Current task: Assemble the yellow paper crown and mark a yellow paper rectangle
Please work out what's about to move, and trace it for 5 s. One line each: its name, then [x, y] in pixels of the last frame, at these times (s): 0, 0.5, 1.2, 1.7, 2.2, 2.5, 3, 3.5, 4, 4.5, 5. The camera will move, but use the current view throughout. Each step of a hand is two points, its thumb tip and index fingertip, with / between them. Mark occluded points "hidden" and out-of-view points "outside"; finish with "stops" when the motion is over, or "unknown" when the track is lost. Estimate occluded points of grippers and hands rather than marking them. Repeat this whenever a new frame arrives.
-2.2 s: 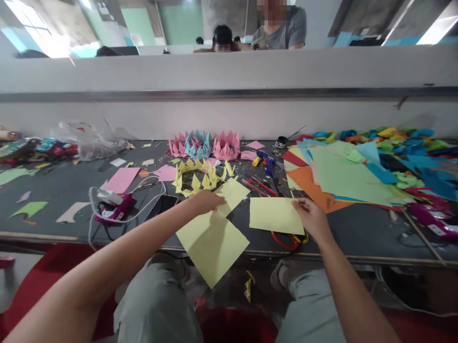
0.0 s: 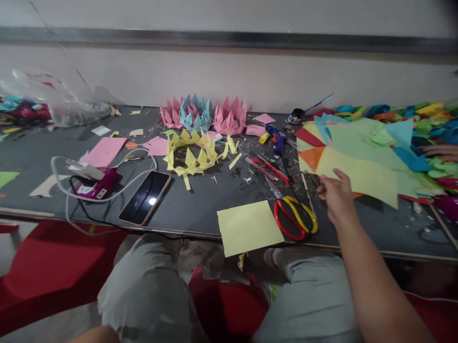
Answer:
small yellow paper rectangle: [250, 228] [247, 224] [248, 209] [222, 220] [230, 211] stops
clear plastic ruler: hidden hidden hidden hidden hidden hidden hidden hidden hidden [301, 147] [304, 132]
right hand: [321, 175]/[324, 174] [247, 220]/[242, 204] [251, 197]/[252, 198] [258, 203]/[258, 207] [271, 200]/[269, 200] [275, 204]/[271, 202] [281, 209]/[268, 203] [301, 153]/[301, 155] [292, 150]/[297, 151] [309, 154]/[315, 155] [308, 137]/[311, 136]

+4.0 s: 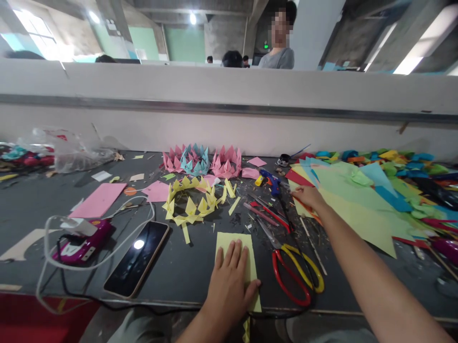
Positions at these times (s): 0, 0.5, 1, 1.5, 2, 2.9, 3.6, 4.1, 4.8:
clear plastic ruler: hidden [299, 190] [299, 177] [317, 152] [257, 221] [236, 239] [230, 250] [233, 246] [258, 220]
left hand: [259, 280]/[248, 248] [257, 280]/[248, 247] [260, 281]/[249, 249] [259, 278]/[248, 249] [251, 272]/[257, 267] [228, 248]/[233, 244] [238, 249]/[234, 252] [236, 249]/[233, 251] [248, 314]/[248, 323]
right hand: [291, 192]/[296, 192] [308, 197]/[314, 198] [304, 182]/[306, 181] [309, 168]/[318, 173] [276, 258]/[285, 259] [265, 285]/[275, 285] [265, 287]/[274, 286] [271, 284]/[279, 284] [279, 275]/[285, 275]

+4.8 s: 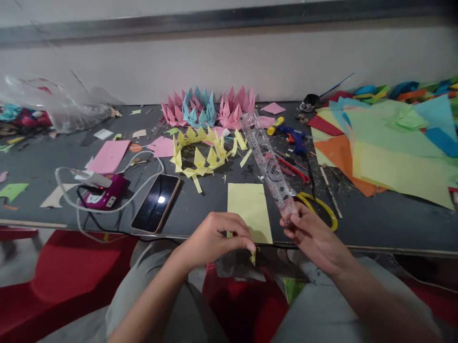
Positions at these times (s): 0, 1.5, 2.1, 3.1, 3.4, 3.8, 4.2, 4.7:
clear plastic ruler: [269, 167] [313, 187] [297, 187] [270, 184] [260, 195] [260, 200] [271, 239] [238, 223]
left hand: [257, 245]/[257, 252] [254, 192]/[254, 194] [229, 247]/[232, 251] [246, 214]/[244, 198] [248, 218]/[242, 199] [248, 219]/[241, 199] unknown
right hand: [290, 215]/[295, 216] [277, 215]/[280, 212] [265, 216]/[266, 218] [279, 213]/[271, 204] [270, 223]/[270, 200] [281, 252]/[269, 219] [315, 315]/[279, 265] [278, 242]/[265, 233]

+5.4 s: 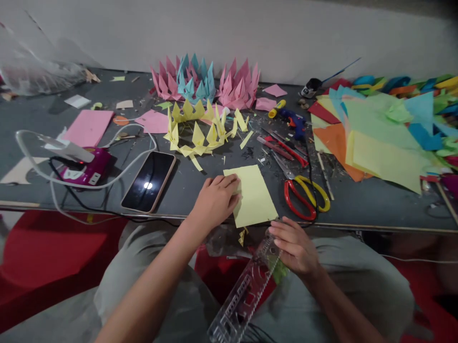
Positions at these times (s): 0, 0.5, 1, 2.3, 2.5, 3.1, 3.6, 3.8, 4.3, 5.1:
clear plastic ruler: [247, 291] [232, 249] [257, 245] [271, 196] [267, 196] [263, 192] [265, 185] [258, 187] [273, 196] [312, 185]
left hand: [238, 195]/[241, 182] [243, 207]/[239, 180] [239, 203]/[237, 180] [245, 210]/[238, 180] unknown
right hand: [279, 241]/[273, 246] [272, 229]/[258, 230] [320, 251]/[295, 245] [269, 215]/[277, 191] [270, 228]/[270, 200] [272, 221]/[265, 194] [274, 213]/[270, 187] [271, 219]/[258, 194] [277, 221]/[283, 192] [295, 229]/[328, 194]

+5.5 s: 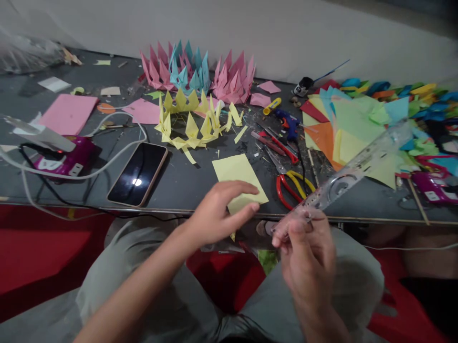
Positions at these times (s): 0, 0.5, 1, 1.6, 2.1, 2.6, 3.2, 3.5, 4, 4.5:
small yellow paper rectangle: [240, 182] [240, 182] [240, 182] [238, 182] [227, 193] stops
clear plastic ruler: [345, 178] [338, 224] [337, 238] [319, 193] [277, 182] [244, 173] [243, 174] [243, 178] stops
dusty red pen-shaped tool: [269, 144] [269, 144] [269, 144] [269, 144] [269, 144] [269, 144] [259, 140] [265, 144] [266, 157] [269, 156]
left hand: [254, 207]/[259, 194] [270, 229]/[284, 229] [272, 227]/[282, 230] [243, 197]/[245, 187] [222, 206]/[221, 185] [219, 193]/[225, 183] [246, 206]/[239, 182] [238, 212]/[238, 187] [253, 211]/[241, 184] [249, 200]/[242, 180]

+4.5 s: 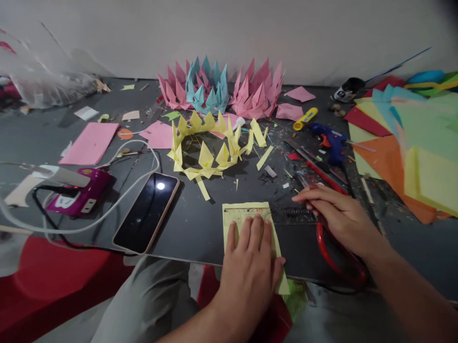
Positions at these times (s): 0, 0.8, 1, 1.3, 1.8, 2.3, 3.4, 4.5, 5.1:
dusty red pen-shaped tool: [309, 193] [305, 221] [315, 217] [257, 184] [249, 194] [252, 195] [287, 188] [263, 195] [310, 224]
left hand: [281, 254]/[270, 221] [283, 256]/[272, 223] [279, 250]/[271, 222] [277, 248]/[270, 222] [276, 246]/[271, 224] [273, 245]/[271, 223] [277, 246]/[271, 220] [274, 245]/[271, 220] [278, 266]/[276, 239]
right hand: [308, 196]/[292, 200] [289, 224]/[296, 219] [291, 214]/[292, 203] [236, 194]/[236, 204] [229, 203]/[232, 208] [233, 203]/[237, 208] [260, 193]/[263, 201] [239, 200]/[240, 202] [289, 228]/[287, 217]

